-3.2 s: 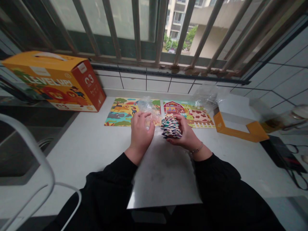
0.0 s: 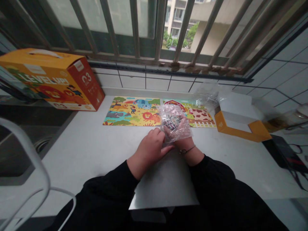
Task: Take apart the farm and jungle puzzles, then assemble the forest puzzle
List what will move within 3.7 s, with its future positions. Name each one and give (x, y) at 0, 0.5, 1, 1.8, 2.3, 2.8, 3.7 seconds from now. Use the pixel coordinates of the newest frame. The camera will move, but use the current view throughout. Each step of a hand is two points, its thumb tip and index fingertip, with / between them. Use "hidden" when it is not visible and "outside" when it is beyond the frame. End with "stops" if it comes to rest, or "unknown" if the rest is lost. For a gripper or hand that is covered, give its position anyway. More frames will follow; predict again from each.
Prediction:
thick stack of jungle puzzle pieces: (171, 123) (172, 122) (161, 123) (148, 116) (147, 114) (139, 109) (121, 107)
small clear plastic bag: (174, 124) (176, 126) (169, 128) (156, 120) (154, 116) (139, 110) (120, 110)
left hand: (172, 145)/(165, 142) (182, 150)/(172, 151) (172, 132)/(172, 124) (151, 119)/(143, 114) (147, 127)/(155, 115) (151, 126)/(152, 121) (148, 120)/(146, 113)
right hand: (164, 128)/(172, 114) (165, 126)/(178, 114) (157, 132)/(160, 119) (161, 131)/(158, 118) (183, 116)/(181, 120) (193, 112)/(197, 111) (185, 112)/(187, 104)

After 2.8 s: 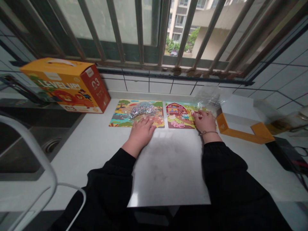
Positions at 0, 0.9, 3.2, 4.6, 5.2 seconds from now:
thick stack of jungle puzzle pieces: (142, 111) (126, 108) stops
small clear plastic bag: (142, 112) (125, 112) stops
farm jigsaw puzzle: (190, 116) (192, 116) (184, 167) (173, 165) (171, 164)
left hand: (154, 127)/(155, 123) (151, 121)/(149, 115) (142, 155)/(147, 141) (150, 148)/(146, 145) (151, 149)/(154, 148)
right hand: (195, 114)/(199, 113) (187, 113)/(189, 106) (163, 200)/(165, 173) (203, 152)/(200, 153) (197, 149)/(197, 145)

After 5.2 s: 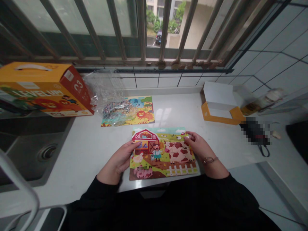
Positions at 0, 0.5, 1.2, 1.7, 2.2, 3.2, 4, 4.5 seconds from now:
farm jigsaw puzzle: (163, 153) (163, 151) (162, 149) (161, 149) stops
handful of farm puzzle pieces: hidden hidden hidden hidden hidden (154, 120) (159, 122) (163, 123)
left hand: (144, 144)/(147, 142) (145, 143)/(149, 139) (144, 136)/(147, 128) (148, 133)/(146, 131) (150, 121)/(151, 120) (151, 125)/(150, 121) (148, 121)/(152, 124) (141, 118)/(151, 124)
right hand: (184, 137)/(185, 133) (183, 133)/(187, 130) (179, 128)/(179, 128) (174, 130)/(176, 130) (166, 119)/(165, 119) (163, 122)/(161, 124) (165, 123)/(167, 122) (162, 124)/(166, 123)

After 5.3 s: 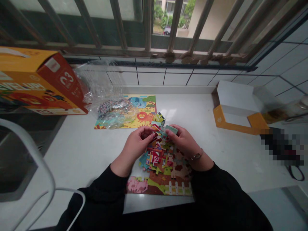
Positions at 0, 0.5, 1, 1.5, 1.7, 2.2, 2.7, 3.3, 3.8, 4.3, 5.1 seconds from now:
handful of farm puzzle pieces: (164, 132) (158, 132) (161, 128) (161, 132) (161, 129) (162, 134) (155, 136) (163, 136) stops
left hand: (157, 136)/(155, 132) (152, 134)/(155, 130) (159, 139)/(155, 127) (156, 132)/(152, 128) (156, 131)/(150, 127) (157, 135)/(153, 127) (149, 133)/(150, 132) (159, 142)/(160, 134) (155, 138)/(152, 130) (155, 140)/(154, 129) (155, 141)/(155, 130)
right hand: (164, 132)/(165, 134) (161, 135)/(161, 124) (171, 126)/(171, 124) (165, 131)/(166, 126) (168, 128)/(170, 125) (168, 128)/(170, 126) (157, 142)/(159, 141) (160, 142)/(159, 131) (162, 137)/(164, 134) (161, 139)/(162, 130) (161, 139)/(161, 133)

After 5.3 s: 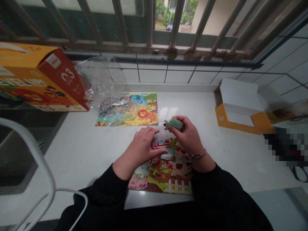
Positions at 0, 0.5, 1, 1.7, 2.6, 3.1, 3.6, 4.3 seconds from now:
handful of farm puzzle pieces: (174, 124) (166, 135) (174, 126) (162, 137) (165, 131) (168, 128) (167, 129) (162, 136)
left hand: (165, 151)/(161, 133) (157, 147)/(158, 139) (158, 156)/(157, 139) (155, 145)/(154, 140) (159, 144)/(159, 130) (143, 158)/(143, 152) (142, 155)/(145, 142) (153, 147)/(154, 127)
right hand: (169, 127)/(172, 120) (163, 141)/(161, 134) (169, 129)/(171, 123) (159, 143)/(160, 136) (162, 134)/(163, 128) (165, 129)/(165, 126) (165, 130)/(164, 127) (159, 140)/(159, 131)

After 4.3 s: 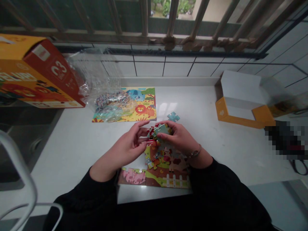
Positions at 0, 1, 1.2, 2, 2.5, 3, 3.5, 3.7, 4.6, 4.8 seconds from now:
handful of farm puzzle pieces: (159, 132) (162, 129) (159, 134) (166, 125) (160, 133) (155, 135) (155, 135) (158, 137) (147, 131) (146, 130)
left hand: (150, 142)/(150, 123) (140, 147)/(136, 140) (146, 143)/(140, 137) (152, 160)/(153, 144) (150, 141)/(151, 134) (152, 143)/(154, 130) (154, 143)/(156, 130) (159, 144)/(160, 134) (153, 137)/(147, 124) (153, 135)/(149, 125)
right hand: (156, 135)/(156, 126) (157, 134)/(158, 125) (155, 139)/(154, 128) (160, 127)/(164, 122) (156, 138)/(156, 128) (151, 143)/(155, 132) (150, 149)/(153, 123) (152, 143)/(155, 119) (159, 131)/(157, 132) (155, 135)/(152, 133)

